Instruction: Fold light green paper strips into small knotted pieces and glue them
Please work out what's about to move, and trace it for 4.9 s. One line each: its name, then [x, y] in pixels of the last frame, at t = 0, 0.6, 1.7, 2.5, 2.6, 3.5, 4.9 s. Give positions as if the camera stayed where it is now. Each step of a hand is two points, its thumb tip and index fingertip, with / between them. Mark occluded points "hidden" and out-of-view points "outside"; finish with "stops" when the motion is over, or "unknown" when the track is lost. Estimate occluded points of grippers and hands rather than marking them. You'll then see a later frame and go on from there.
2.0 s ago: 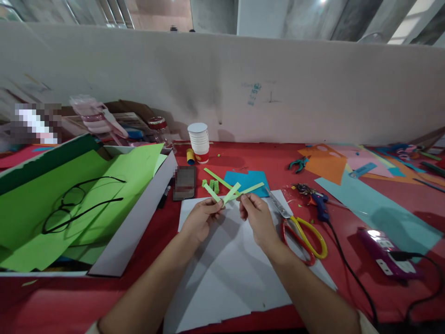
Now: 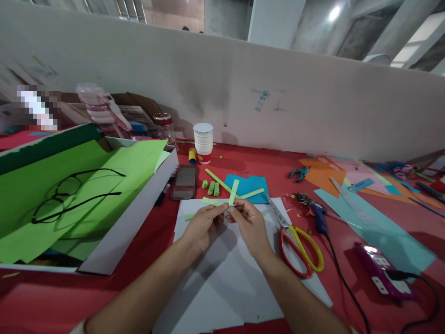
left hand: [230, 204]/[224, 212] [231, 206]/[226, 214] [232, 213]/[232, 210] [198, 187]/[193, 169] [196, 186]/[188, 166] [230, 211]/[233, 205] [231, 203]/[231, 206]

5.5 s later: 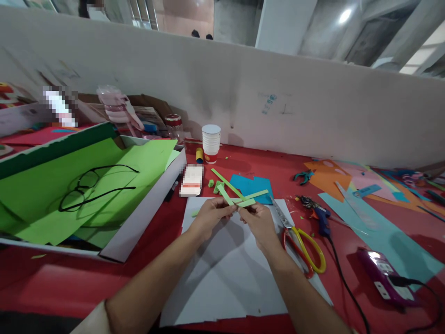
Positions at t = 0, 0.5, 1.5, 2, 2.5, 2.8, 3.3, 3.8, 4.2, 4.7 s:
light green interwoven paper strips: [233, 203] [240, 199] [241, 200] [237, 201] [240, 201] [239, 199] [242, 201] stops
left hand: [239, 207]/[237, 209] [241, 200]/[236, 203] [239, 201]/[235, 204] [234, 202]/[234, 203] [239, 202]/[234, 202] [239, 201]/[235, 200] [241, 201]/[241, 203] stops
right hand: [238, 208]/[239, 210] [240, 204]/[239, 203] [241, 203]/[240, 201] [237, 206]/[237, 201] [239, 206]/[237, 205] [237, 205]/[236, 203] [243, 202]/[240, 205] stops

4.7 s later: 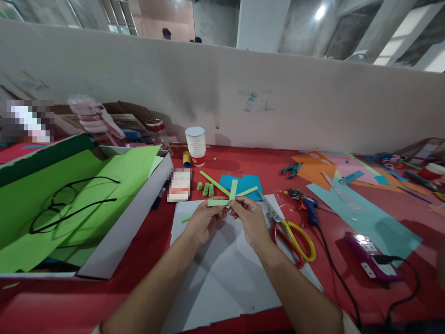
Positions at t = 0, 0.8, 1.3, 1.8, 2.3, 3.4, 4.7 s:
right hand: [231, 202]/[230, 203] [229, 205]/[224, 201] [228, 202]/[225, 199] [229, 200]/[227, 208] [229, 200]/[228, 207] [223, 209]/[222, 201] [226, 206]/[225, 205]

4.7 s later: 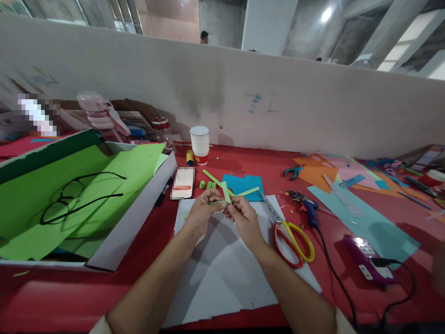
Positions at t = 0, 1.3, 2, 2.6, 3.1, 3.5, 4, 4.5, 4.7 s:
left hand: [229, 204]/[220, 197] [217, 191]/[224, 193] [231, 202]/[226, 199] [229, 199]/[223, 195] [227, 199]/[222, 200] [226, 198]/[221, 199] [230, 203]/[224, 198] stops

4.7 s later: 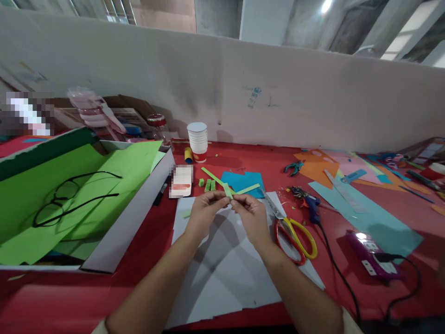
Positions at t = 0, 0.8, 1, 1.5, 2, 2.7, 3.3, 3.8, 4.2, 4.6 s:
left hand: [230, 199]/[228, 197] [226, 202]/[217, 191] [226, 202]/[219, 190] [228, 202]/[226, 198] [230, 199]/[226, 199] [228, 198]/[223, 196] [229, 197]/[226, 196] [225, 198]/[217, 196] [228, 200]/[221, 195] [228, 202]/[224, 198]

